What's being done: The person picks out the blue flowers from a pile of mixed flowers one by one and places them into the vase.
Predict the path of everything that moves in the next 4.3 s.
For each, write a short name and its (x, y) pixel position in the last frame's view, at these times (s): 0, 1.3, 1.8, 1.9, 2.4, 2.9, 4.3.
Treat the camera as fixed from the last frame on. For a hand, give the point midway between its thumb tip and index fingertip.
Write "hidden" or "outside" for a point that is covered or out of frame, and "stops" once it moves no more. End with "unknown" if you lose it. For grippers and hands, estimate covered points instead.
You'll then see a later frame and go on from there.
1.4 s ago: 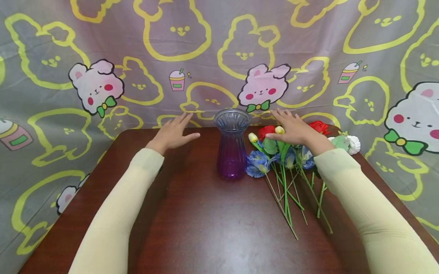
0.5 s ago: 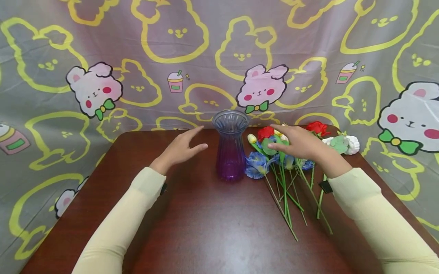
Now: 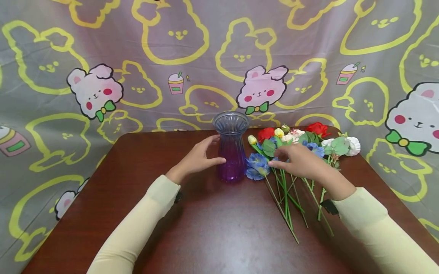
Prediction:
blue iris flower: (258, 167) (259, 166) (258, 166) (258, 165) (263, 147) (273, 119) (251, 85)
left hand: (223, 147) (227, 146) (227, 147) (227, 147) (227, 147) (227, 146) (218, 138)
right hand: (271, 162) (276, 198) (275, 200) (275, 198) (275, 183) (275, 161) (249, 135)

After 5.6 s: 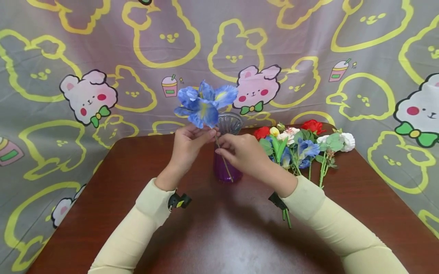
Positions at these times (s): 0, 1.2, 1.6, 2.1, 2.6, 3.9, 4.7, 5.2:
blue iris flower: (204, 106) (182, 83) (168, 62) (148, 37) (174, 55) (210, 95) (207, 97) (227, 112)
left hand: (214, 129) (198, 110) (188, 93) (180, 67) (194, 80) (216, 113) stops
right hand: (217, 149) (238, 145) (236, 141) (228, 140) stops

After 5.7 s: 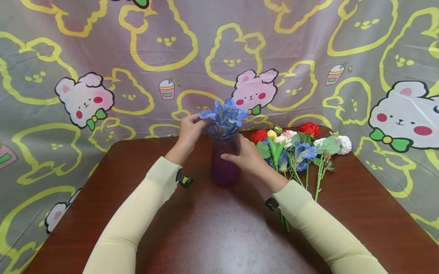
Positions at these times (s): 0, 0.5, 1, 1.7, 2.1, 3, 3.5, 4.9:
yellow tulip: (276, 163) (276, 163) (276, 163) (276, 163) (276, 163) (276, 163) (272, 176) (251, 183)
left hand: (211, 117) (209, 127) (216, 138) stops
right hand: (225, 144) (224, 144) (224, 144) (224, 143) (232, 146) (278, 171) (278, 180) (255, 184)

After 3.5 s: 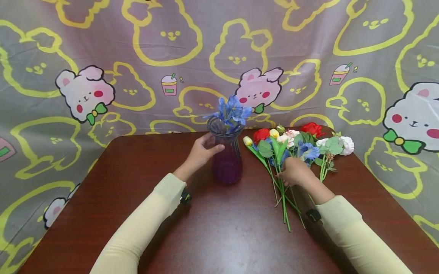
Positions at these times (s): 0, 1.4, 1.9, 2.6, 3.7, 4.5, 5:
yellow tulip: (280, 176) (255, 182) (255, 184) stops
red rose: (261, 136) (261, 136) (261, 136) (261, 136) (261, 128) (249, 120) (243, 135)
right hand: (280, 179) (258, 183) (257, 187) (280, 179) (280, 177) (271, 175) (262, 184)

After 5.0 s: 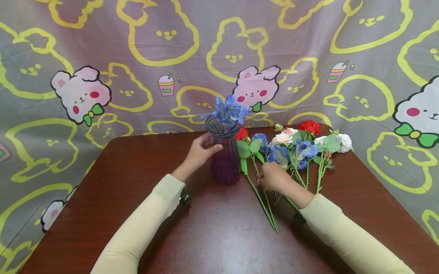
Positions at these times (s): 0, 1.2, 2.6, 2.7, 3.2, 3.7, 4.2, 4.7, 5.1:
blue iris flower: (260, 142) (260, 142) (259, 139) (259, 139) (263, 135) (267, 118) (268, 92) (260, 73) (245, 61)
right hand: (261, 183) (262, 183) (278, 176) (279, 175) (276, 170) (275, 160) (270, 145) (263, 133) (250, 130)

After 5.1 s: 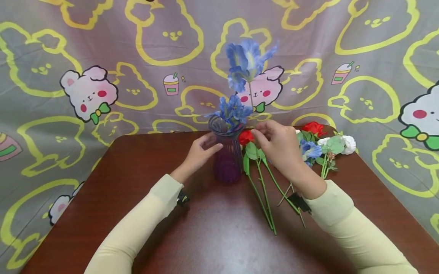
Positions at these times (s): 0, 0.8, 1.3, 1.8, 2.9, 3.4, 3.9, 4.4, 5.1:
blue iris flower: (248, 63) (208, 76) (195, 92) (195, 101) (145, 58) (155, 58) (180, 80) (195, 88) (205, 90)
left hand: (219, 138) (202, 126) (206, 124) (206, 127) (175, 83) (182, 83) (199, 103) (207, 111) (215, 110)
right hand: (253, 131) (224, 143) (216, 153) (216, 158) (236, 143) (233, 141) (229, 146) stops

